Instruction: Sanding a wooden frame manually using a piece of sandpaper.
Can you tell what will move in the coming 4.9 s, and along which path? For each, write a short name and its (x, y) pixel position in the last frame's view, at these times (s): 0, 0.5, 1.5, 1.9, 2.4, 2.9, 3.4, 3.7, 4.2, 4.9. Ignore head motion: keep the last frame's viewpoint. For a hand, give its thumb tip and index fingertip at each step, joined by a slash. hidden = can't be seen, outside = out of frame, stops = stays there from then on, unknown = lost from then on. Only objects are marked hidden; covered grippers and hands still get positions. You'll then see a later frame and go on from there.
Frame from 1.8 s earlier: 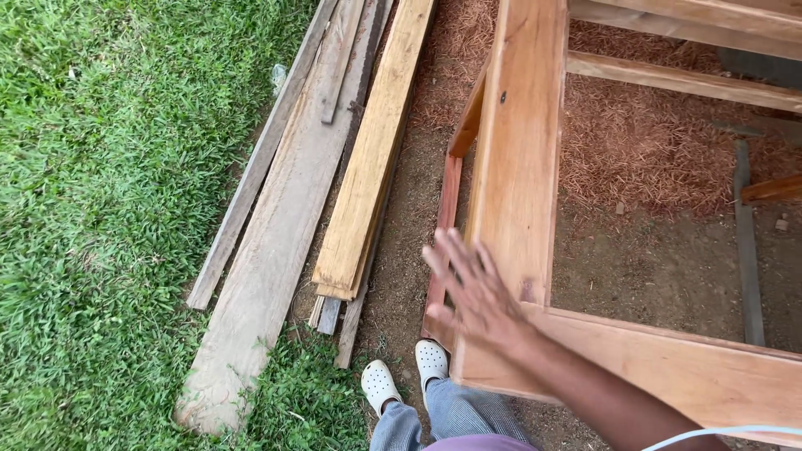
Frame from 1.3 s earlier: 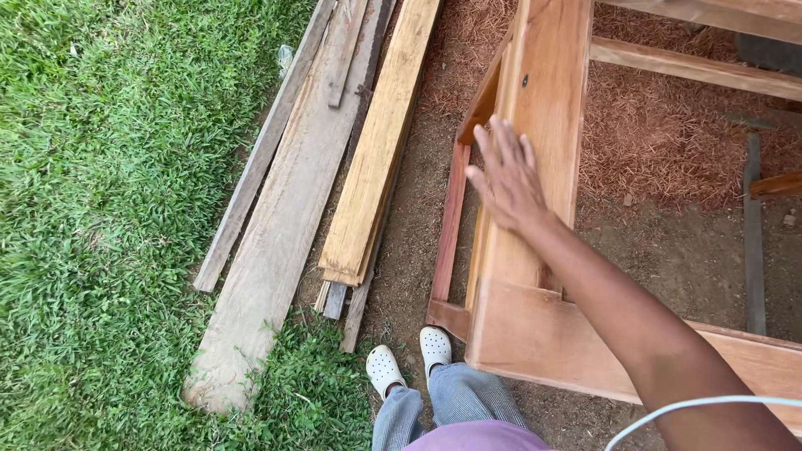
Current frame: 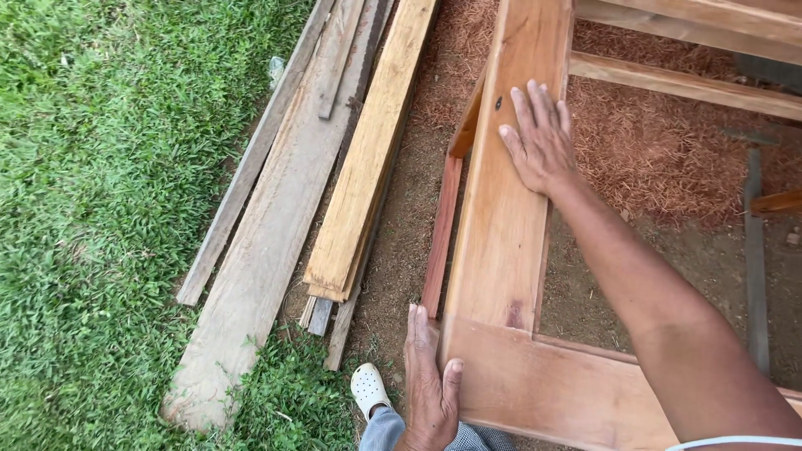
left hand: (457, 352)/(416, 309) (441, 346)/(402, 306) (432, 352)/(395, 311) (436, 353)/(399, 313) (447, 347)/(415, 299) unknown
right hand: (502, 127)/(514, 90) (472, 297)/(452, 240) (448, 306)/(417, 251) (467, 94)/(475, 52) (435, 297)/(434, 235) (669, 332)/(708, 305) (478, 323)/(497, 270) (486, 381)/(496, 329) outside/(429, 354) (798, 413)/(709, 344)

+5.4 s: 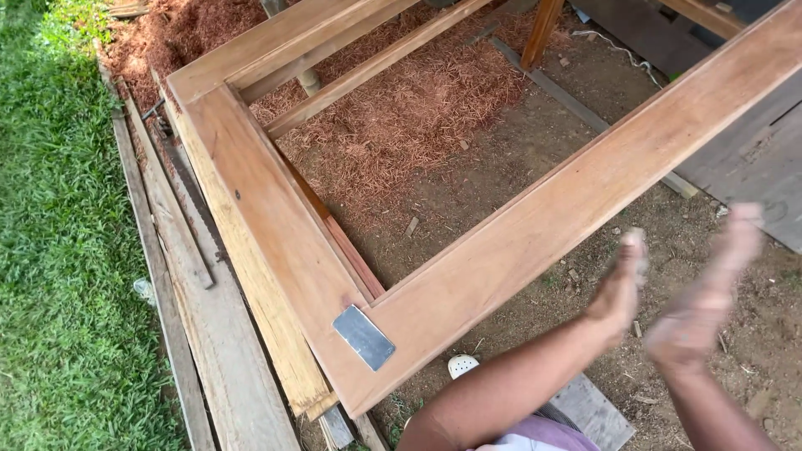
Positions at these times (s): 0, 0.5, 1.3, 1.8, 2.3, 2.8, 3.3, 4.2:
left hand: (625, 239)/(622, 222) (498, 239)/(467, 192) (336, 255)/(285, 243) (413, 376)/(349, 351) (402, 333)/(339, 319) (384, 337)/(332, 304) (436, 359)/(372, 326) (348, 398)/(362, 332)
right hand: (772, 269)/(681, 242) (578, 200)/(544, 180) (544, 220)/(546, 193) (547, 213)/(548, 191) (555, 207)/(556, 186) (559, 204)/(559, 184) (564, 210)/(564, 200) (505, 233)/(523, 220)

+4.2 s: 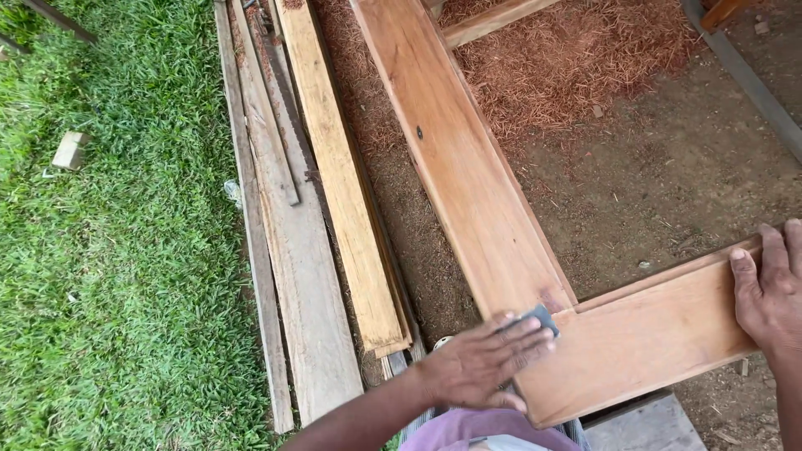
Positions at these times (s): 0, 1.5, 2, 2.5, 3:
small gray piece of sandpaper: (536, 322) (478, 205) (545, 297) (504, 209) (506, 210)
left hand: (524, 394)/(545, 326) (505, 285)/(501, 226) (546, 389)/(560, 320) (518, 282)/(515, 222) (517, 276)/(514, 221)
right hand: (739, 246)/(767, 235) (740, 262)/(760, 243) (737, 262)/(759, 243) (532, 374)/(541, 315) (693, 292)/(747, 260)

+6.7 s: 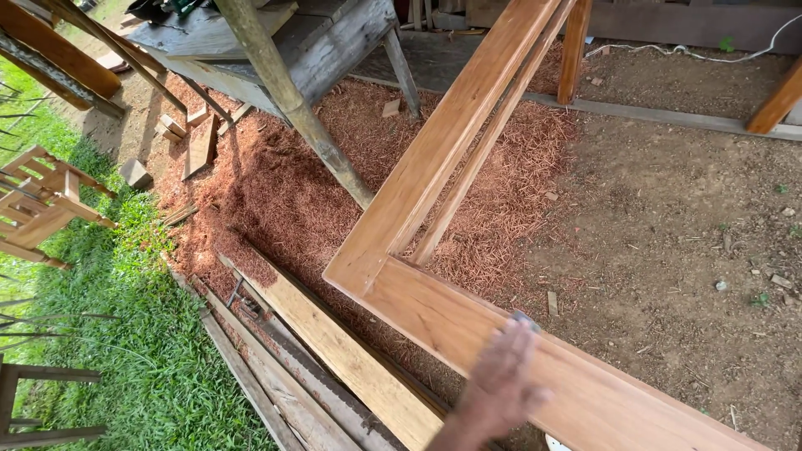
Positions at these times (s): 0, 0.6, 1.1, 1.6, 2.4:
small gray piece of sandpaper: (521, 322) (380, 263) (517, 316) (656, 445) outside
left hand: (554, 404)/(542, 337) (423, 287)/(391, 260) (559, 385)/(523, 323) outside outside

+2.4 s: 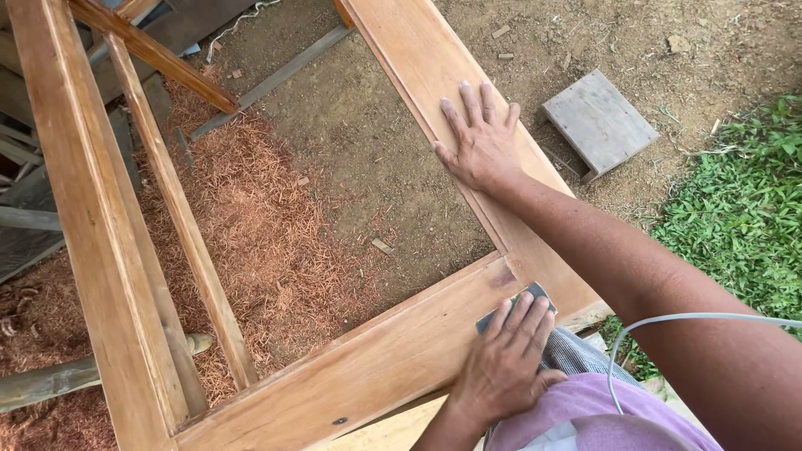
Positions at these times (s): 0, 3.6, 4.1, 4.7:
small gray piece of sandpaper: (516, 307) (238, 385) (300, 405) (511, 314)
left hand: (556, 361)/(535, 298) (309, 391)/(251, 380) (353, 436)/(308, 400) (536, 378)/(522, 305)
right hand: (434, 146)/(443, 102) (425, 154)/(438, 115) (547, 225)/(562, 186) (548, 233)/(544, 216)

